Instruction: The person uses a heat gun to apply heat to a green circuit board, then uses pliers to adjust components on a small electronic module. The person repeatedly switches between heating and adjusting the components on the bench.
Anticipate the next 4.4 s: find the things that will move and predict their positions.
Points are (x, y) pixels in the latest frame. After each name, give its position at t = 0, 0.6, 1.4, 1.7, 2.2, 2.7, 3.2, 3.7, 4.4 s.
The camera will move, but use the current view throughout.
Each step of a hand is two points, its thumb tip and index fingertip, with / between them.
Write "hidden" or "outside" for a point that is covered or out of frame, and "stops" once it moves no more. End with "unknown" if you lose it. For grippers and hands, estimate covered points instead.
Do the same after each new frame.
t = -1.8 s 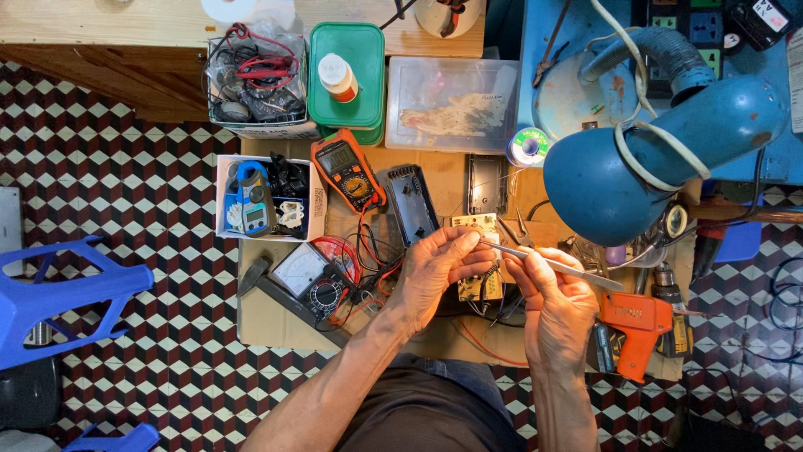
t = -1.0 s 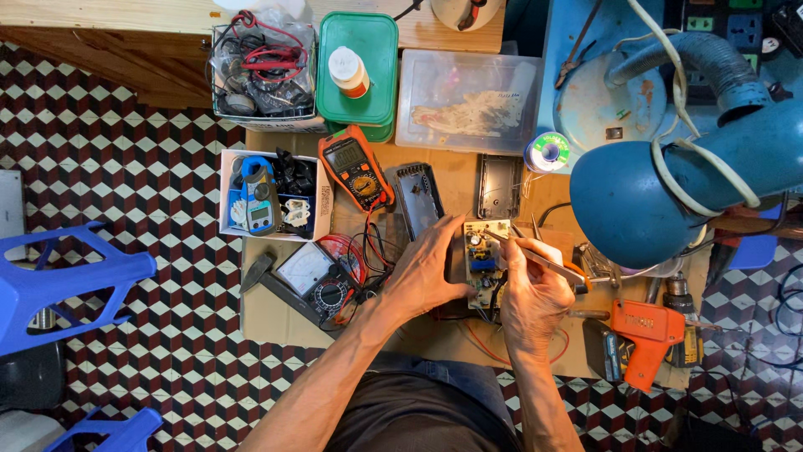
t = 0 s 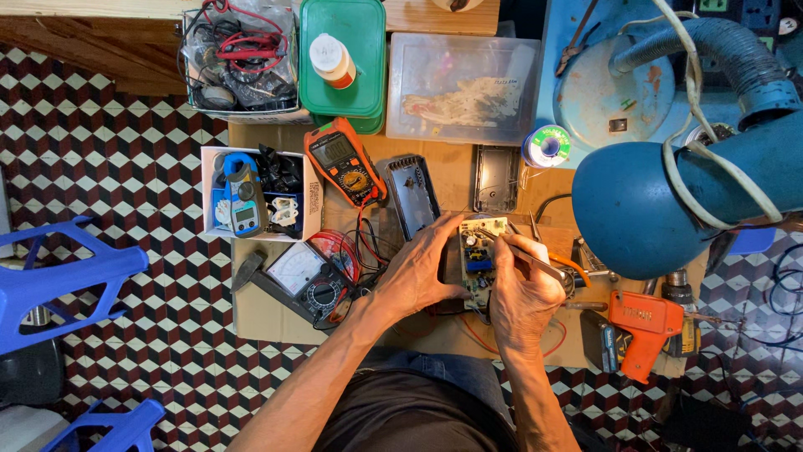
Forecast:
flat metal tweezers: (522, 255) (522, 257) (518, 258) (516, 258) (515, 260) (509, 260) (526, 271) (550, 284) (520, 292)
left hand: (466, 294)/(460, 214) (450, 242)/(462, 209) (484, 221)/(482, 218) (485, 222)/(480, 219) (485, 221)/(478, 217) (489, 220)/(479, 221) (491, 226)/(482, 224) (491, 224)/(484, 222) (493, 218)/(485, 220)
right hand: (501, 242)/(510, 239) (499, 244)/(507, 238) (498, 245)/(506, 238) (497, 245)/(505, 240) (495, 246)/(501, 241) (491, 244)/(499, 241) (504, 254)/(516, 246) (536, 289)/(532, 292) (510, 293)/(514, 288)

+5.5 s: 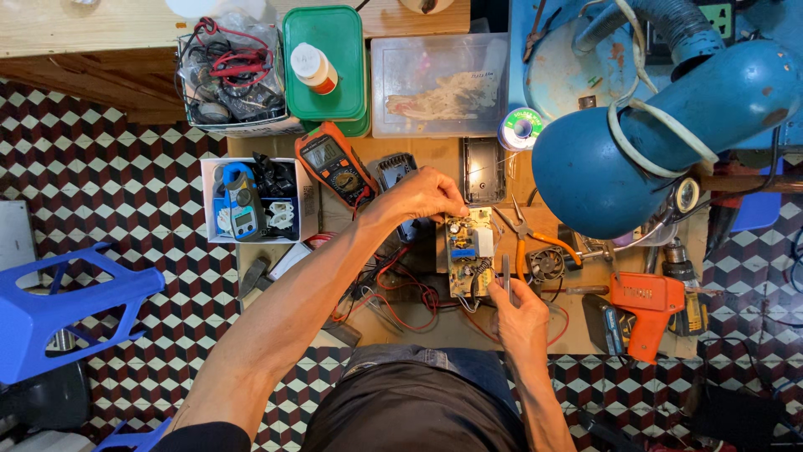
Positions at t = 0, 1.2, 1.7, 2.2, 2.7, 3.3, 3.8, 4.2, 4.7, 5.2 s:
green circuit board: (470, 251) (460, 265) (462, 275) (474, 269) (486, 247) (476, 260) (467, 259) (456, 258) stops
flat metal tweezers: (507, 277) (466, 315) (511, 309) (509, 275) (510, 263) (603, 311) hidden hidden hidden hidden
orange soldering heat gun: (646, 303) (646, 303) (646, 303) (646, 303) (646, 303) (646, 303) (646, 303) (646, 296) (733, 335) (732, 214)
left hand: (478, 213)/(472, 211) (466, 258)/(442, 234) (455, 263)/(449, 235) (471, 254)/(473, 231) (493, 245)/(488, 219) (485, 243)/(475, 223) (472, 245)/(470, 221) (459, 242)/(454, 219) stops
right hand: (492, 283)/(488, 284) (469, 319)/(474, 306) (497, 306)/(505, 290) (489, 280)/(492, 267) (490, 269)/(494, 255) (593, 306)/(585, 301) (585, 312)/(597, 302) (634, 307)/(701, 296) (715, 343)/(737, 329) (680, 206)/(694, 199)

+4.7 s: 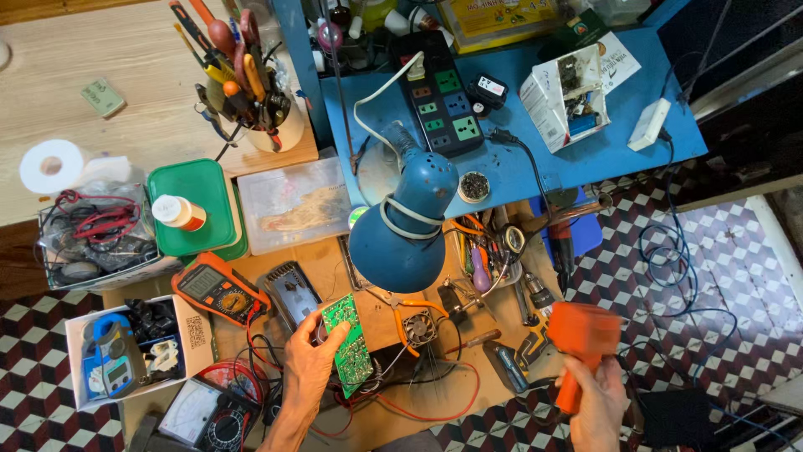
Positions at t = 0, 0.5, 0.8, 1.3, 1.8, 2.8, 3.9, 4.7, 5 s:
orange soldering heat gun: (582, 339) (532, 247) (520, 242) (517, 246) (515, 247) (524, 245) (442, 351) stops
right hand: (568, 350)/(583, 333) (494, 251)/(505, 243) (485, 247)/(490, 249) (483, 250)/(494, 245) (483, 251)/(493, 248) (488, 245)/(512, 226) (396, 366)/(404, 361) (394, 364)/(407, 351) (397, 364)/(406, 353)

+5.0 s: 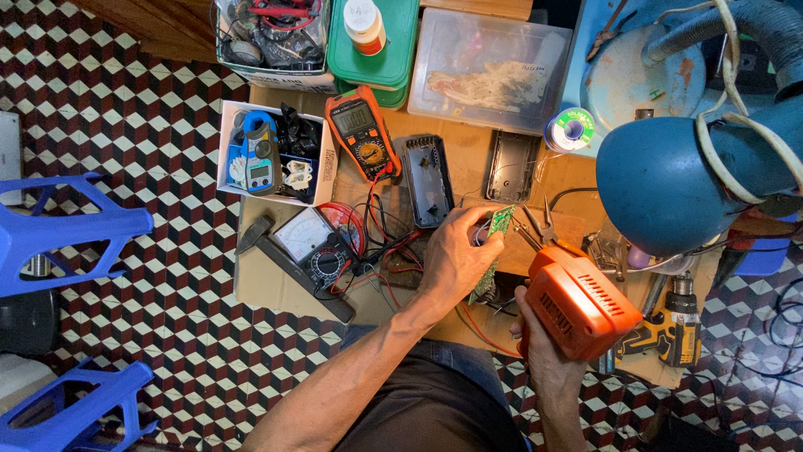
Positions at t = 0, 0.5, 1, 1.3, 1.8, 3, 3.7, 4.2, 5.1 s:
orange soldering heat gun: (577, 304) (575, 304) (575, 305) (575, 305) (606, 340) (571, 317) (566, 314) stops
left hand: (499, 236)/(496, 211) (499, 235)/(493, 213) (499, 235)/(494, 212) (496, 236)/(492, 212) (481, 231)/(483, 214) (486, 234)/(485, 216) stops
right hand: (520, 296)/(530, 289) (518, 297)/(533, 288) (519, 298)/(530, 290) (520, 298)/(529, 291) (544, 317)/(558, 303) (514, 306)/(531, 290) (508, 305)/(551, 278) (509, 304)/(525, 288) (511, 303)/(531, 286)

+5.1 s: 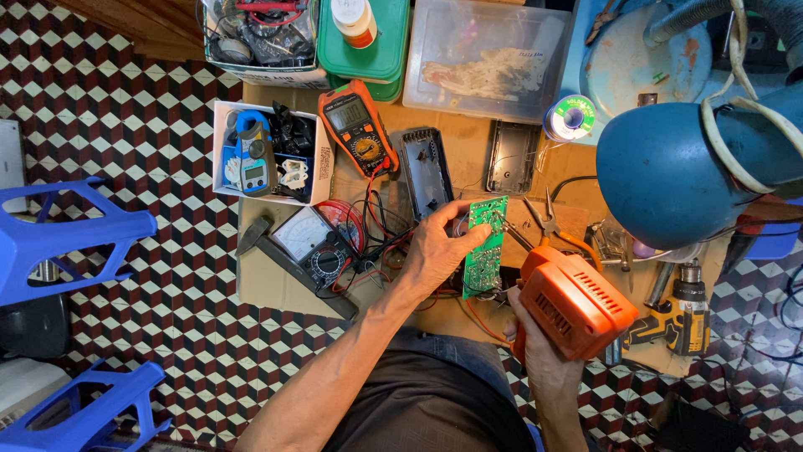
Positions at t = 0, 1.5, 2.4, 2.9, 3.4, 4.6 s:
orange soldering heat gun: (573, 304) (572, 302) (572, 302) (575, 302) (577, 302) (649, 360)
right hand: (514, 297)/(534, 279) (514, 297)/(527, 285) (514, 297)/(524, 283) (516, 296)/(528, 284) (516, 295)/(528, 286) (592, 325)/(612, 315)

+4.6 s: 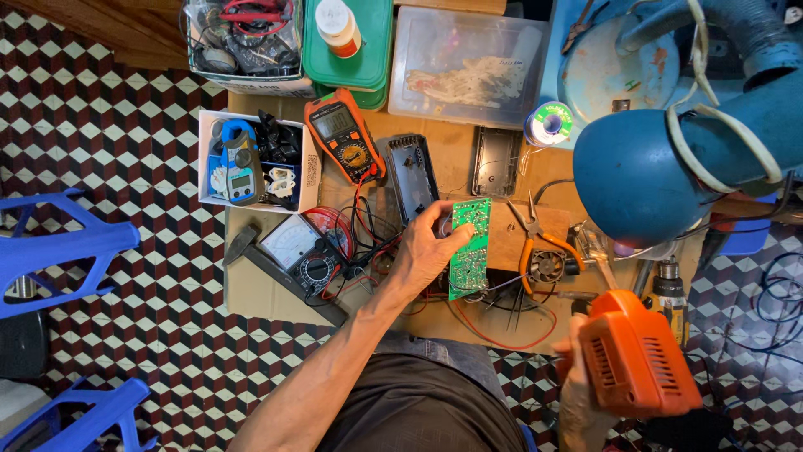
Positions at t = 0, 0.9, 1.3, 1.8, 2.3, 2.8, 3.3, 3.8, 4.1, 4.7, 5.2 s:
green circuit board: (469, 249) (462, 245) (465, 248) (462, 248) (459, 248) (463, 257) (475, 252) (490, 253) (497, 244) (522, 240) (531, 246)
orange soldering heat gun: (631, 355) (639, 364) (622, 366) (624, 407) (731, 240) (716, 222) (770, 261) (594, 328) (602, 347) (632, 344) (635, 341)
left hand: (470, 229)/(463, 212) (454, 224)/(459, 199) (460, 227)/(460, 208) (459, 228)/(464, 212) (461, 222)/(452, 199) (458, 229)/(454, 216) (475, 229)/(471, 219) (492, 230)/(487, 218) (506, 242)/(493, 221) (545, 255)/(517, 209) (553, 266)/(529, 212)
right hand: (577, 323)/(596, 312) (597, 356)/(658, 365) (594, 353)/(642, 363) (609, 376)/(640, 377) (688, 233)/(678, 232) (678, 215)/(670, 220) (711, 246)/(722, 229) (538, 319)/(551, 299) (543, 328)/(578, 304) (571, 329)/(593, 307) (575, 325)/(597, 308)

